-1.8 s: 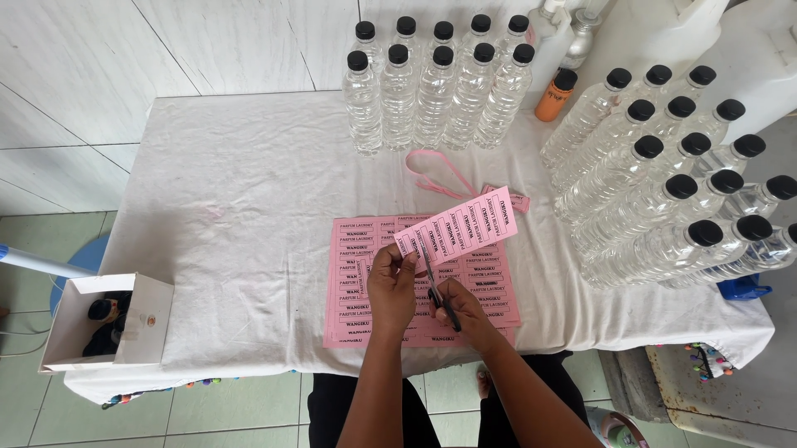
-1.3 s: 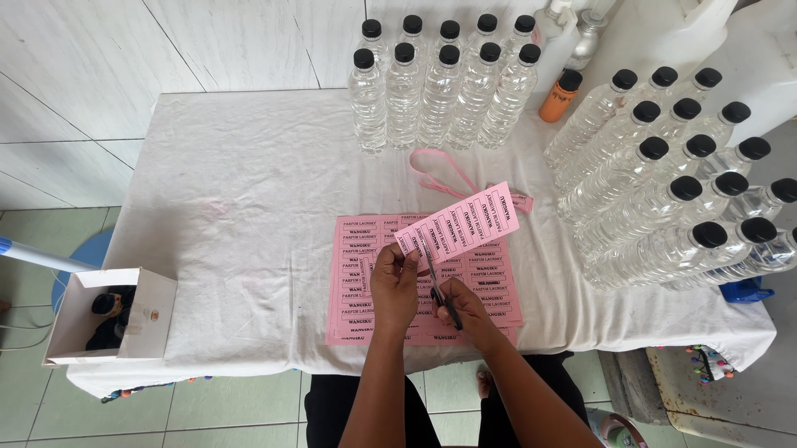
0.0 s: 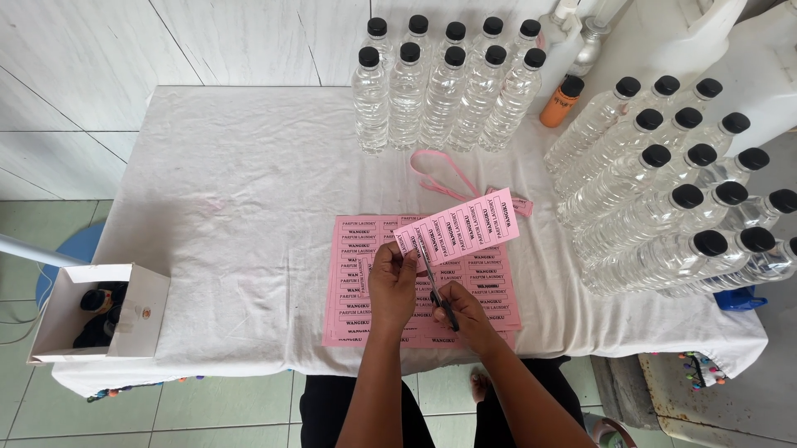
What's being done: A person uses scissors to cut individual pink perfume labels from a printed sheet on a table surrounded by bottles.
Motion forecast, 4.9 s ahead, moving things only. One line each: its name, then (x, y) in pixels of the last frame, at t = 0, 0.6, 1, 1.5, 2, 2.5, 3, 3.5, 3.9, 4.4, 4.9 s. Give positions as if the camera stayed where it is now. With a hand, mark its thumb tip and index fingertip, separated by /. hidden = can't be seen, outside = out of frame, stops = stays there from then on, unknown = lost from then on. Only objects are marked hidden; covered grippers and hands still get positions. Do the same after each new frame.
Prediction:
pink strip of printed labels: (457, 230) (455, 229) (453, 229) (452, 228) (449, 228) (447, 227) (444, 228) (408, 243) (425, 248) (432, 249) (433, 248)
left hand: (411, 251)/(412, 252) (408, 252)/(409, 250) (408, 253)/(409, 250) (406, 252)/(405, 249) (404, 252)/(403, 248) (405, 251)/(404, 248) (401, 248)/(403, 251) (395, 248)/(403, 258) (412, 252)/(416, 266) (419, 253)/(421, 268) (418, 253)/(422, 266)

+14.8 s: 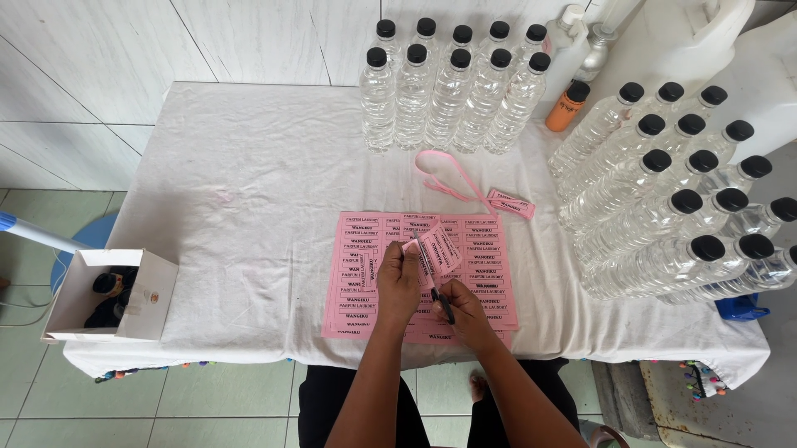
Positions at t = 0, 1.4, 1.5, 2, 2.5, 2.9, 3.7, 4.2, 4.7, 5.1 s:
left hand: (408, 247)/(418, 261) (417, 252)/(424, 266) (418, 251)/(425, 265) (419, 251)/(419, 262) (411, 253)/(414, 266) (411, 252)/(410, 265) (412, 248)/(414, 265) (422, 252)/(417, 272) (427, 260)/(423, 276) (433, 254)/(427, 261)
right hand: (430, 301)/(435, 303) (433, 305)/(437, 302) (432, 305)/(436, 303) (431, 307)/(436, 302) (426, 310)/(436, 302) (428, 314)/(441, 288) (423, 318)/(459, 254) (434, 311)/(451, 257) (438, 309)/(456, 258) (440, 308)/(451, 262)

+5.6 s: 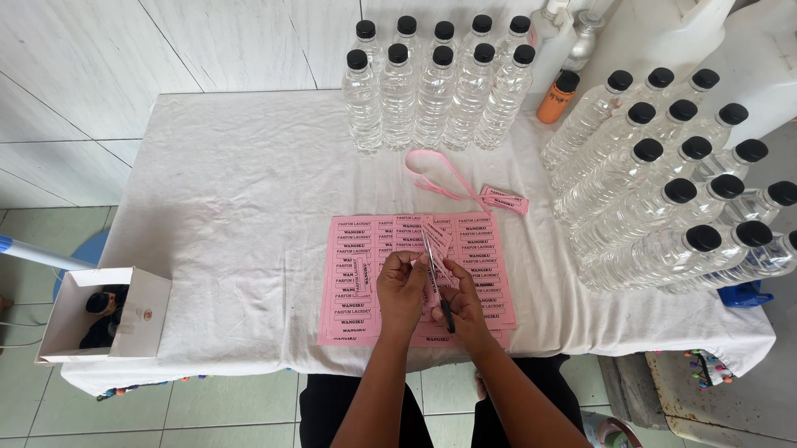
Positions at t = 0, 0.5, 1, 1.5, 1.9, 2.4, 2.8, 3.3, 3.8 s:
black-handled scissors: (440, 291) (436, 292) (431, 298) (429, 299) (430, 298) (433, 294) (434, 293) (435, 294) (423, 304)
pink strip of printed labels: (432, 256) (429, 258) (427, 255) (423, 264) (422, 266) (423, 266) (425, 268) (424, 266) (409, 252)
left hand: (423, 259)/(421, 260) (421, 254)/(423, 259) (407, 257)/(408, 261) (407, 256)/(408, 261) (409, 254)/(412, 259) (415, 258)/(414, 261) (415, 258)/(415, 260) (416, 256)/(412, 259) (378, 248)/(377, 251)
right hand: (435, 310)/(447, 263) (432, 311)/(443, 264) (427, 316)/(440, 262) (423, 320)/(437, 265) (425, 316)/(440, 263) (429, 313)/(440, 268) (430, 314)/(440, 270) (433, 314)/(442, 263) (419, 324)/(427, 270)

